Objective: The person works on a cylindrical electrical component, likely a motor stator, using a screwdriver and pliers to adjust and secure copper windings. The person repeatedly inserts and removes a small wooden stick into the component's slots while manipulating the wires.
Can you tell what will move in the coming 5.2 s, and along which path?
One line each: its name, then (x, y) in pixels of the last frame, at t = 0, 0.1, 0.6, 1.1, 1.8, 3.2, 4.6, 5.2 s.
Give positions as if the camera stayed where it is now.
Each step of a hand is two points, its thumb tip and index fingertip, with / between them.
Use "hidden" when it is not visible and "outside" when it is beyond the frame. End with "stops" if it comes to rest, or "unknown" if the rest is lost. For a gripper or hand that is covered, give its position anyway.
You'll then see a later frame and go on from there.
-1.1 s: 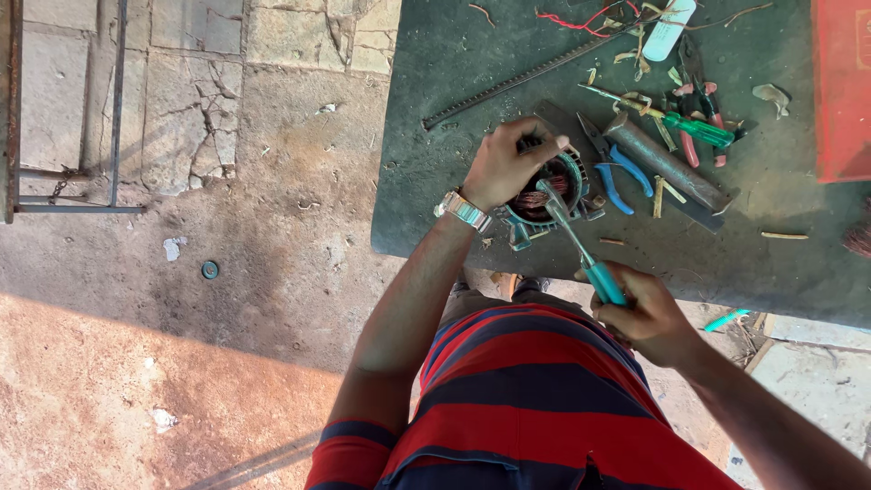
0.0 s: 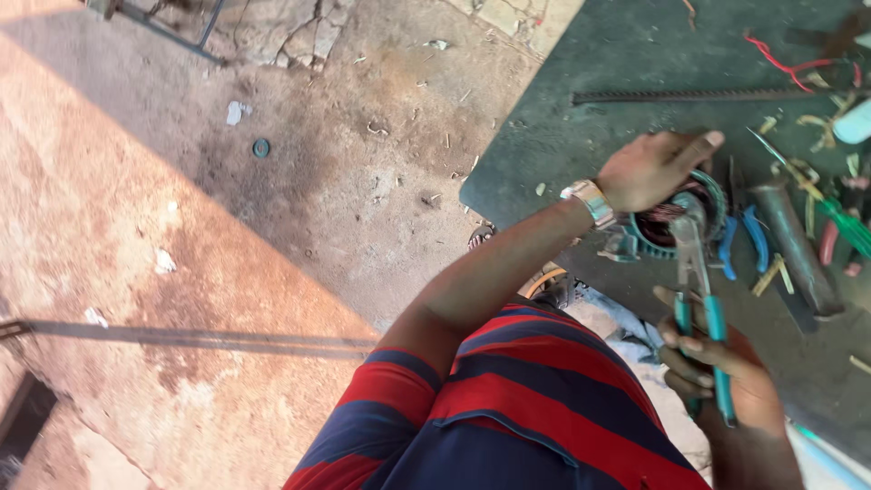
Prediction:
teal-handled pliers: (698, 297) (709, 280) (716, 299) (685, 280) (663, 285) (659, 278) (665, 272) (648, 272)
left hand: (716, 137)/(705, 164) (724, 138)/(711, 162) (737, 162)/(708, 171) (730, 189)/(704, 180) (735, 195)/(709, 192) (727, 191)/(697, 181) (711, 189)/(689, 183) (716, 206)/(697, 187)
right hand: (693, 346)/(663, 297) (690, 325)/(676, 284) (709, 368)/(667, 314) (661, 350)/(661, 329) (640, 347)/(653, 292) (638, 344)/(643, 310) (664, 336)/(702, 310) (627, 344)/(634, 304)

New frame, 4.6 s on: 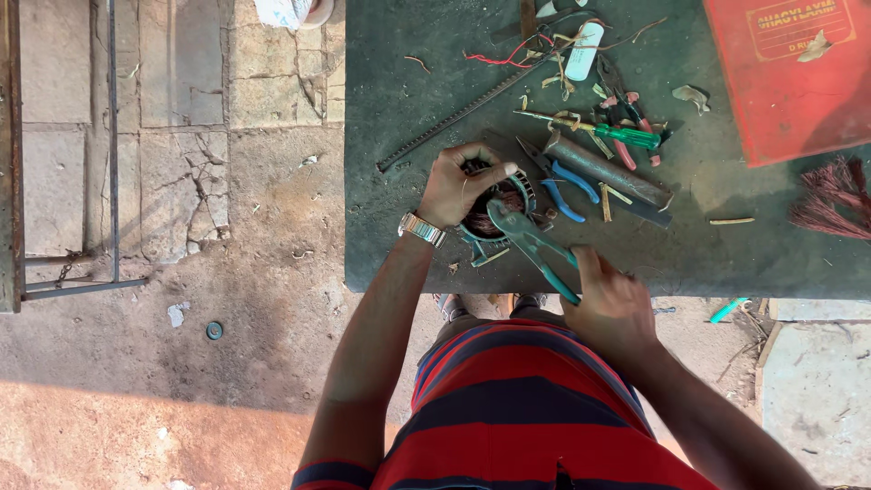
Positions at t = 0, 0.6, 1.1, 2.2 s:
teal-handled pliers: (533, 245) (525, 252) (526, 265) (518, 256)
left hand: (510, 170)/(499, 173) (518, 181)/(503, 173) (514, 174)/(506, 172) (485, 239)/(490, 191)
right hand: (567, 295)/(578, 257) (546, 320)/(533, 283) (548, 309)/(537, 272) (519, 298)/(531, 299)

